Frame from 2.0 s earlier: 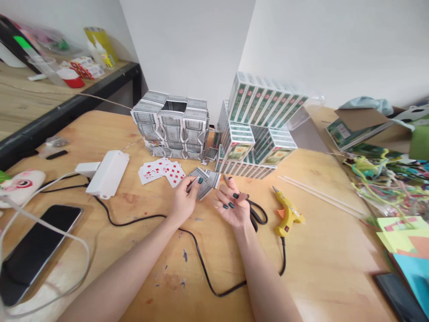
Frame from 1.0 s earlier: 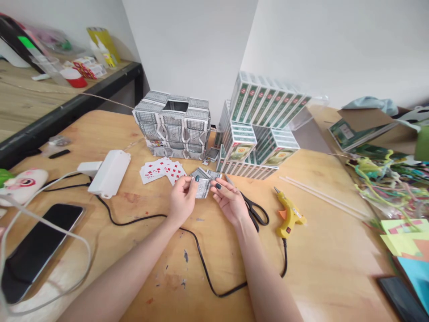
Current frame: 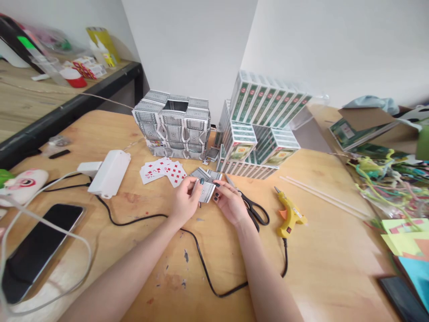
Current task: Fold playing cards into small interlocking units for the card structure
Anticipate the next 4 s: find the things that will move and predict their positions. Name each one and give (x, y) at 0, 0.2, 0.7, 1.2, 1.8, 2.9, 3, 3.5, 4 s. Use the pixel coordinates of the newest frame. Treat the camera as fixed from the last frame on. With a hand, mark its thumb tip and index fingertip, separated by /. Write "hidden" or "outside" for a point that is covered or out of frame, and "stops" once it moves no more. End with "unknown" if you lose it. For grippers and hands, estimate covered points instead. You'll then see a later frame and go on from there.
folded gray-backed card unit: (206, 191) (205, 190) (204, 192) (205, 195) (208, 183) (210, 179) (210, 179) (213, 182) (212, 184)
left hand: (201, 185)/(200, 185) (200, 183)/(199, 184) (200, 182)/(198, 187) (204, 184)/(203, 187) (201, 180)/(204, 184) (209, 187)/(209, 188) (210, 189)/(210, 190) (210, 189)/(210, 195) (210, 189)/(206, 198)
right hand: (218, 186)/(217, 183) (218, 185)/(215, 183) (214, 187)/(212, 192) (210, 188)/(211, 196) (217, 185)/(219, 188) (218, 184)/(219, 186) (218, 184)/(219, 186) (219, 184)/(217, 186) (217, 183)/(217, 189)

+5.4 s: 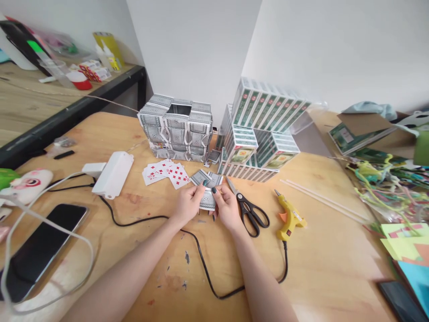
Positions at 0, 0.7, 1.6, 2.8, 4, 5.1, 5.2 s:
folded gray-backed card unit: (208, 198) (198, 168) stops
red diamond playing card: (178, 176) hidden (191, 180) (212, 186) (208, 187) (210, 185) (212, 183)
eight of diamonds playing card: hidden hidden hidden (183, 174) (184, 174) (194, 186) (201, 190)
left hand: (204, 185)/(202, 201) (190, 188)/(184, 169) (194, 187)/(195, 174) (186, 181)/(180, 169) (189, 182)/(181, 168) (185, 175)/(181, 163) (193, 179)/(190, 165)
right hand: (214, 189)/(213, 196) (222, 187)/(225, 179) (219, 189)/(216, 185) (219, 185)/(218, 189) (215, 186)/(214, 190) (215, 185)/(214, 194) (215, 186)/(213, 196)

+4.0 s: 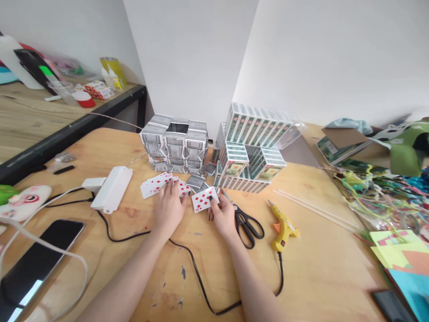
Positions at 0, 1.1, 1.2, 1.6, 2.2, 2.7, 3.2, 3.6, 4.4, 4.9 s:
red diamond playing card: (204, 199) (207, 198) (208, 195) (210, 193) (210, 195) (212, 197) stops
eight of diamonds playing card: (182, 187) (192, 199) (198, 202) (200, 205) (202, 201) stops
left hand: (186, 195)/(179, 181) (183, 188)/(179, 177) (191, 192)/(187, 179) (195, 194)/(197, 185) (197, 195)/(196, 197) (198, 194)/(195, 200) (200, 196)/(199, 198) (200, 195)/(199, 199) (199, 194)/(199, 198) (200, 199)/(202, 196)

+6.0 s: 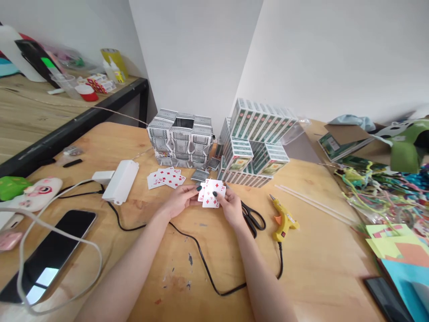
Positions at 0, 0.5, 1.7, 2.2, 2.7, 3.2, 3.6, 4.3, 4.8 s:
left hand: (201, 191)/(204, 191) (205, 194)/(209, 190) (208, 194)/(209, 189) (209, 196)/(208, 191) (209, 196)/(208, 194) (206, 195)/(209, 190) (209, 198)/(208, 196) (210, 193)/(210, 194) (206, 192)/(207, 195)
right hand: (217, 194)/(215, 191) (215, 195)/(214, 192) (215, 196)/(215, 193) (214, 197)/(215, 198) (214, 199)/(217, 200) (215, 198)/(218, 199) (215, 199)/(218, 200) (215, 197)/(216, 196) (212, 197)/(213, 198)

